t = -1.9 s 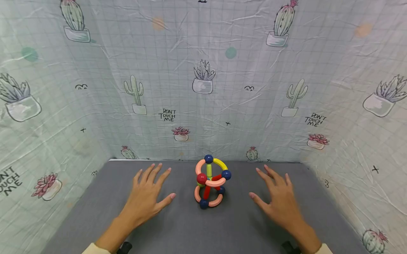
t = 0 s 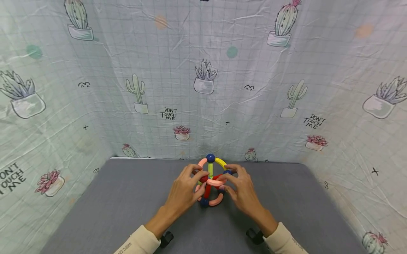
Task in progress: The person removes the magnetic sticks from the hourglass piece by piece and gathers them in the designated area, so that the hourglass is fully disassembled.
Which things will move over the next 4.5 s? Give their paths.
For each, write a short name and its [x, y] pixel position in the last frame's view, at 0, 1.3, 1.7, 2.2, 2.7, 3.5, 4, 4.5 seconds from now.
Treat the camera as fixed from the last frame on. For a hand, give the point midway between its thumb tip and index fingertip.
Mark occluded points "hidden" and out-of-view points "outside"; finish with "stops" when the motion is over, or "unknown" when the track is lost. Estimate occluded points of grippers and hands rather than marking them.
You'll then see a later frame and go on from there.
pink curved stick: [216, 183] [216, 184] [217, 186] [218, 191] [215, 191] [201, 201] [164, 201] [139, 201]
dark blue ball: [228, 173] [228, 172] [228, 176] [227, 181] [224, 182] stops
red ball: [203, 179] [203, 178] [202, 177] [200, 175] stops
left hand: [206, 180] [204, 180] [203, 180] [211, 191] [218, 191] [204, 201] [170, 199] [145, 198]

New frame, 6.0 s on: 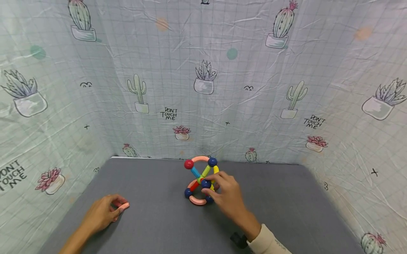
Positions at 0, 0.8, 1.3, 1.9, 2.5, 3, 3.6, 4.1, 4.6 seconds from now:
dark blue ball: [206, 183] [201, 181] [201, 180] [200, 180] [200, 180] [196, 178] [166, 168] [152, 164] [154, 164]
left hand: [127, 207] [132, 198] [192, 184] [203, 182] [202, 182] [199, 180] [168, 169] [153, 163] [154, 165]

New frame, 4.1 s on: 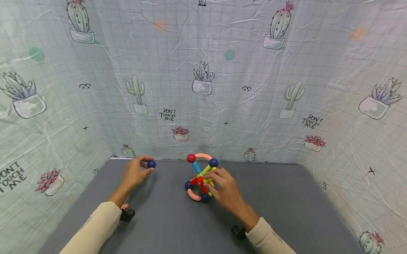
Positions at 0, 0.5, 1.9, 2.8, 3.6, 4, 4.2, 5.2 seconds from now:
red straight stick: [200, 181] [200, 181] [201, 182] [202, 183] [208, 181] [229, 183] [240, 184] [286, 200]
left hand: [152, 164] [153, 165] [193, 153] [200, 160] stops
right hand: [202, 183] [202, 183] [201, 185] [195, 184] [204, 183] [225, 186] [235, 187] [283, 201]

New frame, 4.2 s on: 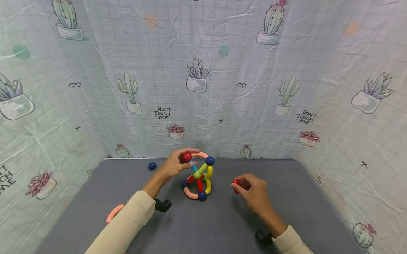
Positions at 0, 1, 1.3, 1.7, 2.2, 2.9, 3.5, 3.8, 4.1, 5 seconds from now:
red straight stick: [236, 182] [282, 196] [288, 200] [290, 202] stops
left hand: [195, 158] [195, 158] [195, 159] [195, 158] [194, 158] [193, 157] [190, 156] [186, 158] [197, 170] [209, 173]
right hand: [232, 184] [279, 197] [286, 200] [276, 191] [238, 174] [208, 157] [202, 154] stops

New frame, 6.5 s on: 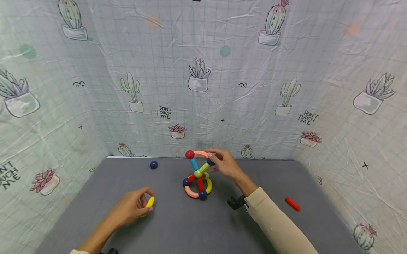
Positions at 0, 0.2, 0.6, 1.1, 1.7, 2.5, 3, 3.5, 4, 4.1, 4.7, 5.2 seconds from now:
yellow curved stick: [149, 205] [138, 210] [129, 216] stops
red ball: [189, 155] [190, 155] [190, 154] [190, 154] [190, 154] [189, 156] [188, 156] [187, 157] [173, 151] [167, 152] [144, 157] [143, 164]
pink curved stick: [201, 152] [201, 153] [202, 153] [202, 152] [201, 153] [201, 155] [203, 160] stops
left hand: [152, 204] [143, 209] [134, 214] [158, 182] [194, 155] [196, 156] [195, 158] [192, 161] [176, 152] [170, 152] [144, 157] [142, 165]

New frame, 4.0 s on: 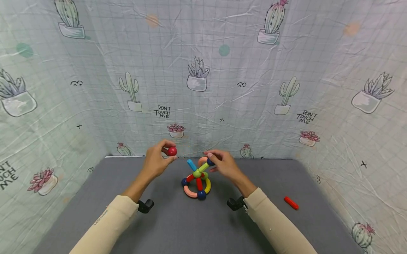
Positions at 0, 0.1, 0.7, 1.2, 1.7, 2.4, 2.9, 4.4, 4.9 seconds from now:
red ball: [172, 151] [166, 152] [143, 156] [142, 163] [143, 166] stops
pink curved stick: [202, 160] [202, 160] [202, 160] [201, 161] [201, 161] [201, 160] [203, 159] [194, 149] [167, 165]
left hand: [175, 151] [169, 152] [143, 156] [141, 165] [143, 162] [191, 155] [203, 161] [196, 150] [171, 164]

